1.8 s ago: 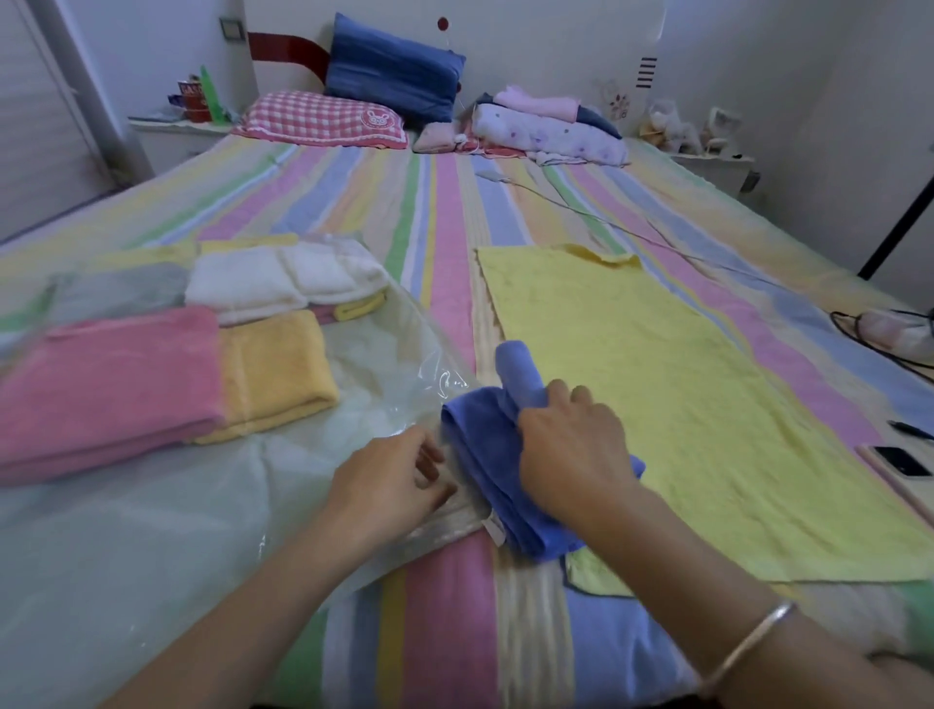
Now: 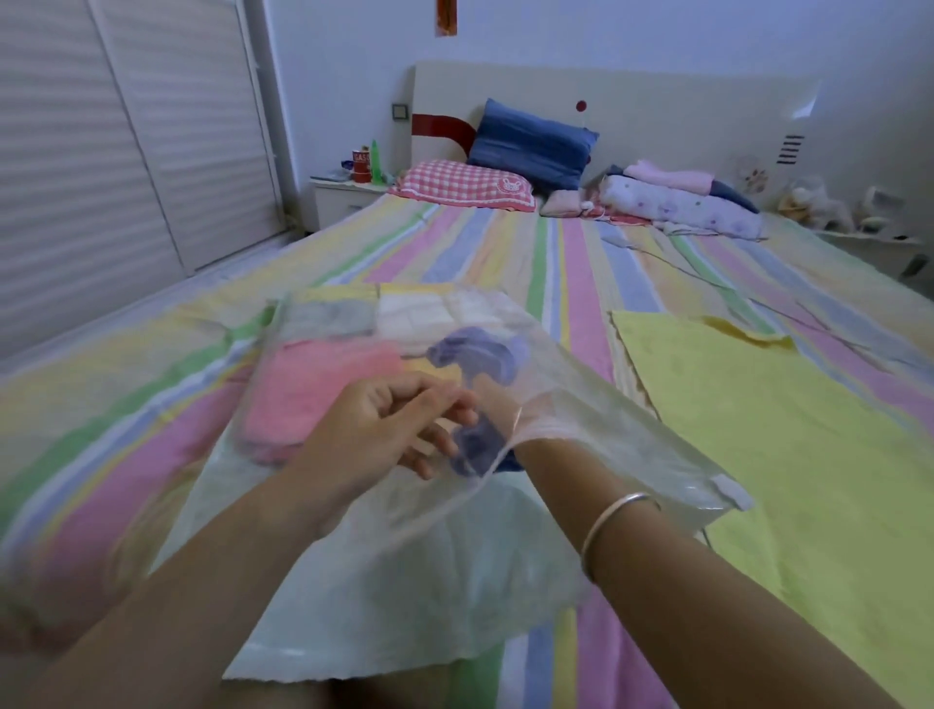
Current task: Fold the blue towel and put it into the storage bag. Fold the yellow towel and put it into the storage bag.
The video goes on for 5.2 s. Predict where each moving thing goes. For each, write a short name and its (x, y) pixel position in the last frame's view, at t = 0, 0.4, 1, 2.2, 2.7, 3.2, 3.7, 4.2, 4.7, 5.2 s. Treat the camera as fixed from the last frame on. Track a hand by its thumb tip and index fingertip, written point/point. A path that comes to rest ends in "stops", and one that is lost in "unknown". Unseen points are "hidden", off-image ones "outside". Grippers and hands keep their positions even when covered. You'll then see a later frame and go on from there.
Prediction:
yellow towel: (803, 453) (803, 453) (803, 453) (877, 500) (874, 448) (866, 496) (808, 579) (710, 480) (694, 449) (694, 455)
clear plastic storage bag: (423, 482) (401, 409) (405, 413) (593, 499) stops
left hand: (456, 385)/(471, 409) (361, 398)/(378, 407) (374, 432)/(389, 442) (784, 704)/(784, 648) (773, 418)/(813, 430) (731, 398)/(735, 426) (664, 436)/(661, 466) (629, 333)/(625, 343) (622, 333)/(616, 338) (625, 351)/(603, 355)

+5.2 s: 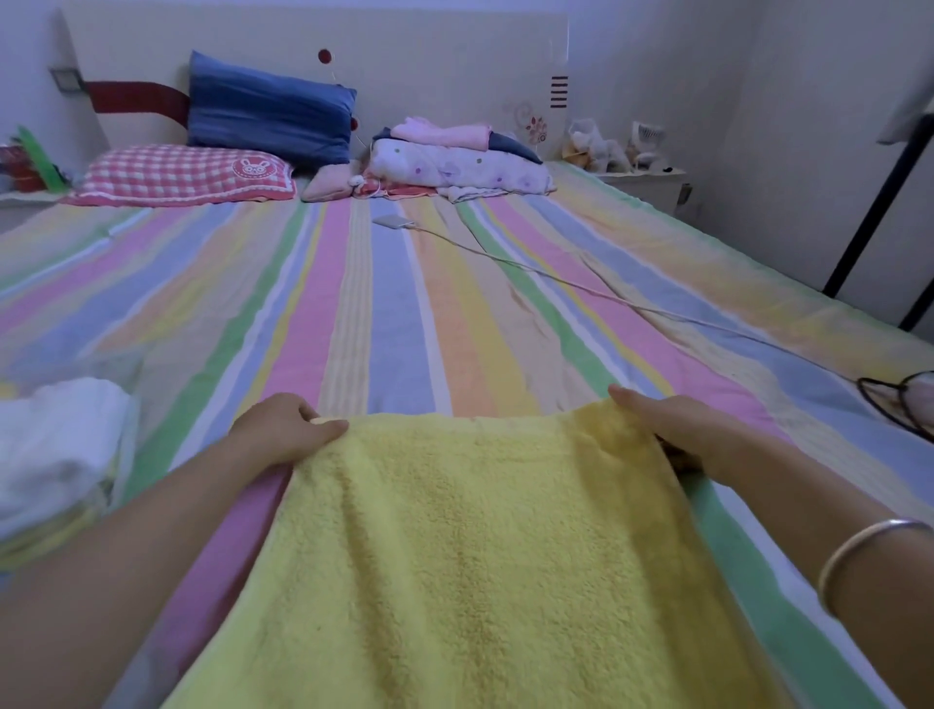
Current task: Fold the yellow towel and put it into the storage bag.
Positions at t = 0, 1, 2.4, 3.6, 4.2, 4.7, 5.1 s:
yellow towel: (474, 563) (626, 352) outside outside outside outside outside
left hand: (347, 418)/(312, 434) (72, 166)/(86, 164) outside outside outside (324, 678)/(304, 660) (286, 510)/(268, 499)

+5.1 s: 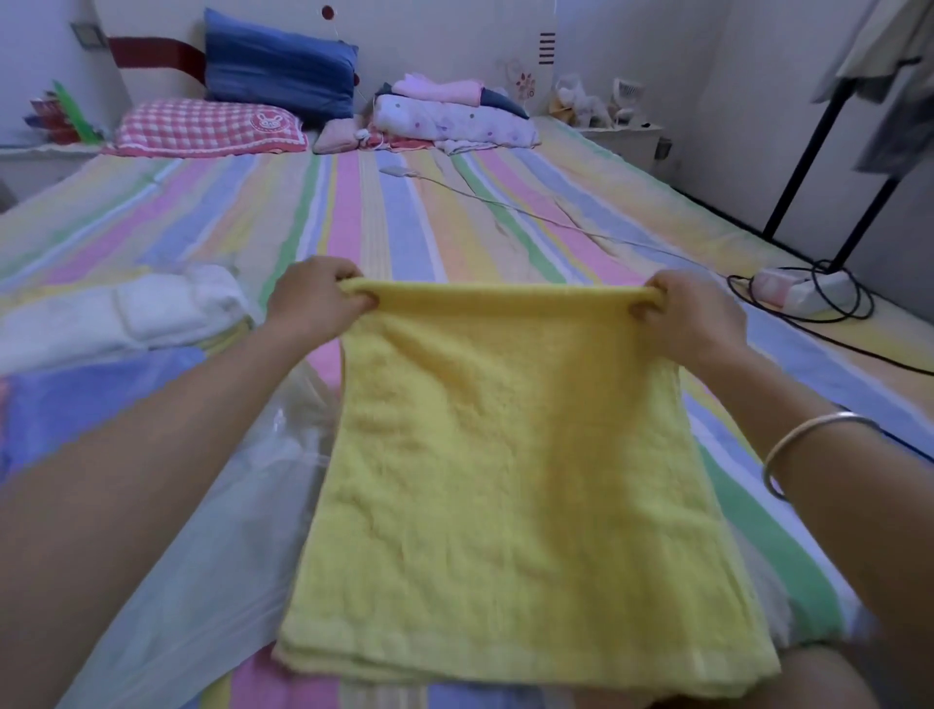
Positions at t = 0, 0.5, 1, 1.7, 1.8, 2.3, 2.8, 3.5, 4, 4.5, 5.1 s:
yellow towel: (518, 475) (511, 516) (509, 546) (526, 531) (523, 535) (410, 526) (411, 522) (515, 498) (473, 480) (446, 469) (316, 544)
clear plastic storage bag: (146, 482) (146, 482) (146, 482) (146, 482) (146, 482) (146, 482) (146, 482) (146, 482) (146, 482) (146, 482) (42, 523)
left hand: (372, 297)/(362, 293) (341, 470)/(353, 455) (312, 626)/(329, 603) (547, 530)/(538, 454) (542, 523)/(539, 449) (339, 465)/(365, 483) (352, 505)/(303, 462) (474, 530)/(487, 469) (344, 600)/(332, 536) (214, 690)/(226, 613) outside/(98, 651)
right hand: (641, 302)/(645, 296) (684, 495)/(667, 472) (738, 660)/(696, 634) (675, 516)/(684, 434) (636, 478)/(646, 391) (309, 561)/(345, 459) (437, 524)/(486, 500) (542, 441)/(538, 406) (406, 583)/(477, 497) (462, 514)/(468, 465) (343, 623)/(342, 543)

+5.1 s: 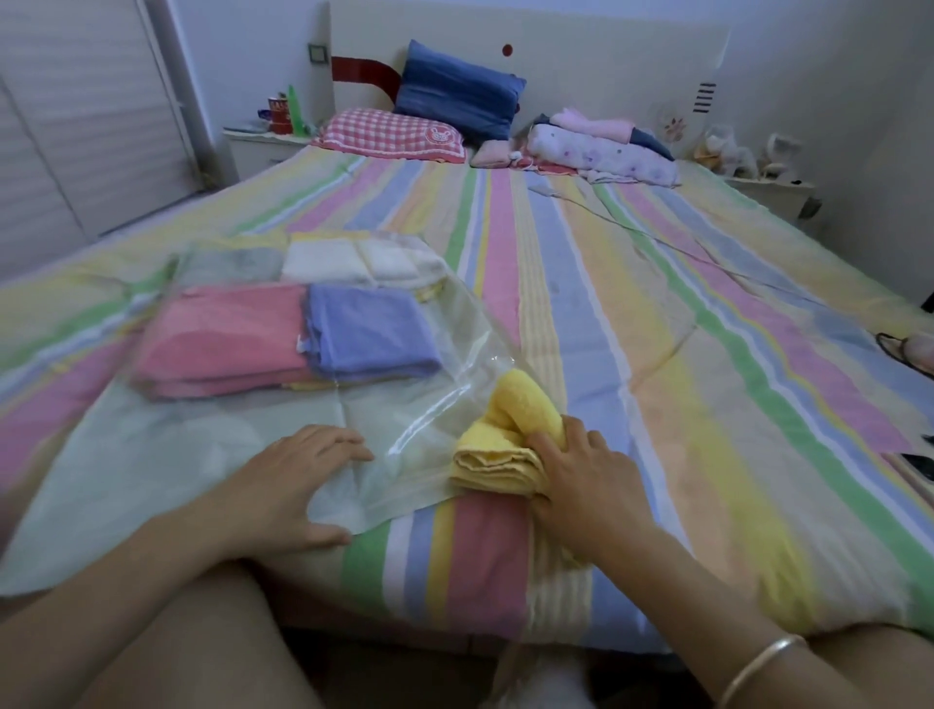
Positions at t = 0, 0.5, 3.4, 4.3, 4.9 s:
yellow towel: (511, 436) (511, 439) (289, 330) (264, 313) (273, 319)
clear plastic storage bag: (277, 395) (285, 392) (351, 410) (333, 411) (316, 401)
left hand: (352, 541)/(370, 458) (339, 510)/(344, 478) (141, 381)/(151, 369) (197, 327)/(201, 298) (396, 492)/(390, 422)
right hand: (530, 490)/(532, 438) (527, 486)/(532, 436) (291, 307)/(300, 286) (267, 397)/(267, 372) (560, 458)/(554, 480)

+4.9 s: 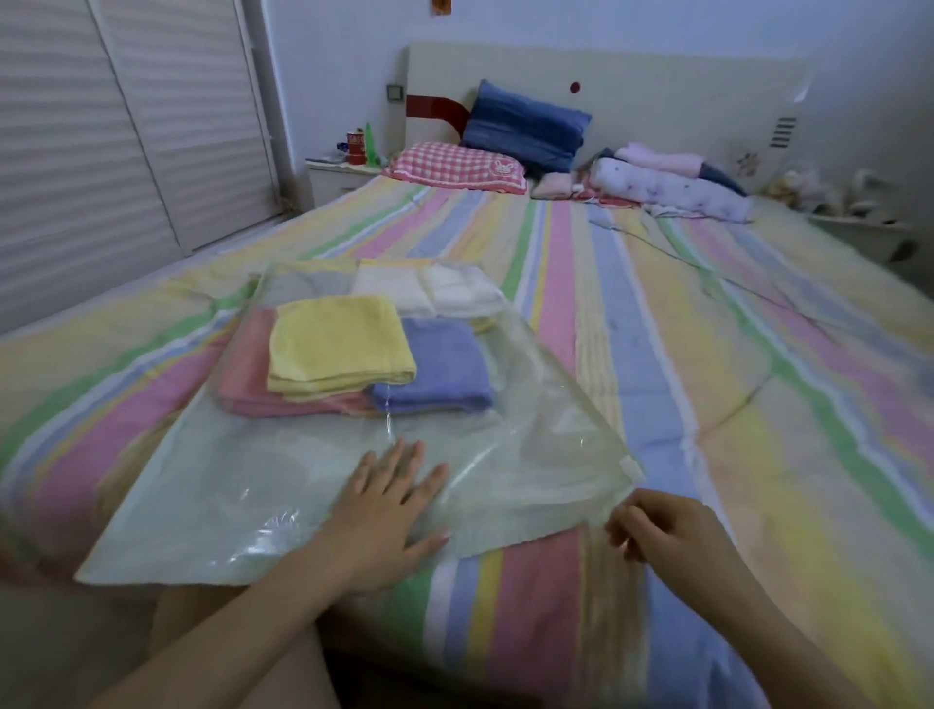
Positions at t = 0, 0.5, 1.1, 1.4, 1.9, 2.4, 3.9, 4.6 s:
clear plastic storage bag: (372, 424) (367, 425) (391, 421) (395, 423) (394, 425) (387, 423) stops
left hand: (448, 531)/(444, 454) (627, 506)/(640, 546) (629, 463)/(654, 492) (629, 472)/(660, 492) (566, 483)/(570, 511) (570, 493)/(594, 520) (393, 520)/(391, 556) (280, 543)/(273, 572)
right hand: (620, 513)/(613, 537) (629, 458)/(655, 494) (637, 471)/(656, 501) (642, 470)/(655, 504) (646, 453)/(667, 492) (578, 476)/(580, 514) (436, 495)/(429, 503) (439, 490)/(427, 504)

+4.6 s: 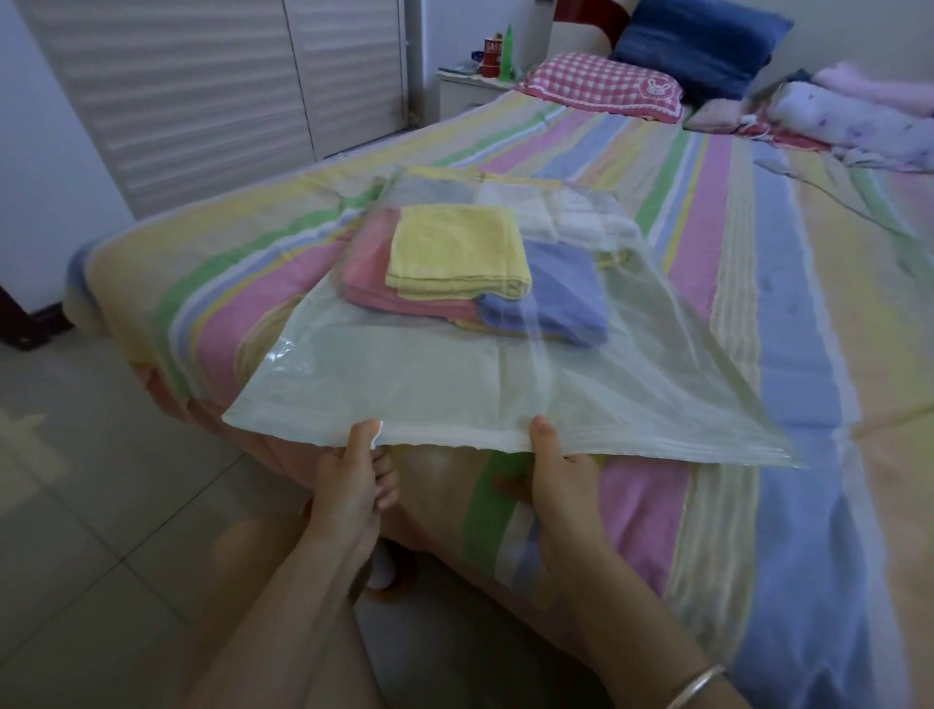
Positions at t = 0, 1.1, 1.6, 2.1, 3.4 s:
left hand: (381, 423)/(372, 447) (341, 408)/(326, 454) (291, 405)/(273, 448) (280, 408)/(266, 448) (291, 399)/(291, 469)
right hand: (537, 413)/(521, 424) (410, 415)/(392, 433) (401, 409)/(390, 430) (406, 414)/(391, 433) (389, 429)/(394, 483)

